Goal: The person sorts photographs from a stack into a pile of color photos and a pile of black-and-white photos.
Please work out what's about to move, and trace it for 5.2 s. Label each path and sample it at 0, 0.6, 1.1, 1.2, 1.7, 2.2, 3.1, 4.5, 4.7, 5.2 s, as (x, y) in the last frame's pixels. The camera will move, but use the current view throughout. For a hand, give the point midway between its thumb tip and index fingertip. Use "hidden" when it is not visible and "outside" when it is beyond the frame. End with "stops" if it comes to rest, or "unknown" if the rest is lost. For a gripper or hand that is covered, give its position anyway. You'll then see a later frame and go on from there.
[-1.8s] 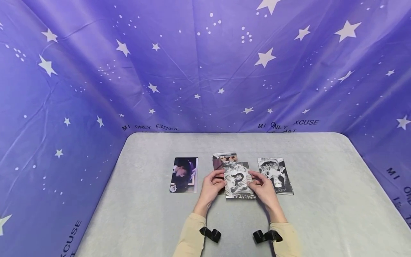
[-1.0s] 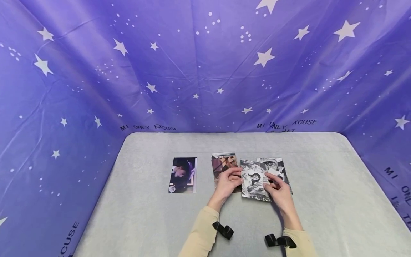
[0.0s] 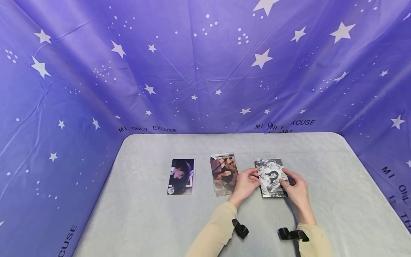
red-brown color photo: (224, 176) (224, 176) (224, 176) (224, 176) (224, 176) (224, 176) (224, 176) (223, 182) (220, 181) (213, 178)
left hand: (264, 177) (265, 177) (264, 176) (264, 176) (265, 177) (263, 176) (231, 187) (214, 181) (213, 180) (205, 176)
right hand: (286, 175) (287, 176) (285, 177) (285, 177) (285, 177) (279, 175) (252, 178) (237, 178) (234, 178) (227, 174)

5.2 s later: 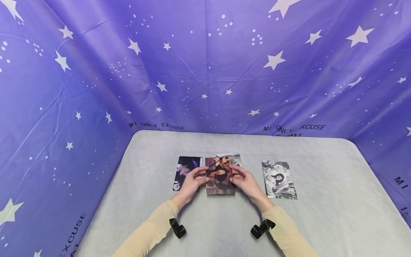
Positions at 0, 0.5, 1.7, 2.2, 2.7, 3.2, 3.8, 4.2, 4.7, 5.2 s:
red-brown color photo: (220, 176) (213, 174) (189, 173) (188, 174) (193, 174) stops
gray black-and-white photo of figures: (234, 160) (234, 160) (234, 160) (234, 160) (234, 160) (234, 160) (234, 160) (232, 172) (232, 170) (237, 170)
left hand: (211, 175) (204, 173) (181, 173) (179, 173) (175, 173) (188, 174) (211, 175) (221, 169) (222, 169) (227, 168)
right hand: (233, 174) (226, 172) (202, 173) (201, 174) (211, 170) (223, 172) (240, 172) (246, 171) (246, 171) (249, 169)

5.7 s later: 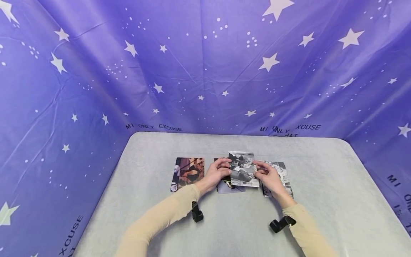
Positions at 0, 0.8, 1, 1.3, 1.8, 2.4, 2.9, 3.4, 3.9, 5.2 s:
gray black-and-white photo of figures: (243, 169) (258, 173) (262, 175) (268, 177) (275, 179) stops
blue color photo of a dark-clothed figure: (225, 185) (225, 185) (225, 185) (225, 185) (225, 185) (225, 185) (225, 185) (237, 179) (235, 177) (202, 179)
left hand: (235, 167) (250, 170) (253, 173) (257, 175) (264, 179) (239, 180) (220, 182) (222, 180) (219, 177) (190, 175)
right hand: (258, 169) (274, 173) (277, 174) (282, 175) (292, 178) (283, 177) (253, 178) (246, 177) (244, 177) (214, 179)

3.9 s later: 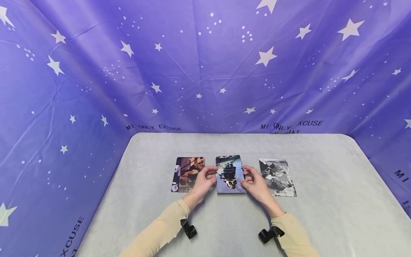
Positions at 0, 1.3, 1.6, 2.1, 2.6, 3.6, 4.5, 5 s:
blue color photo of a dark-clothed figure: (230, 173) (200, 177) (194, 176) (188, 175) stops
left hand: (220, 176) (191, 174) (185, 174) (179, 174) (173, 174) (193, 173) (220, 177) (223, 179)
right hand: (245, 176) (214, 178) (208, 177) (202, 176) (198, 176) (214, 170) (246, 171) (250, 175)

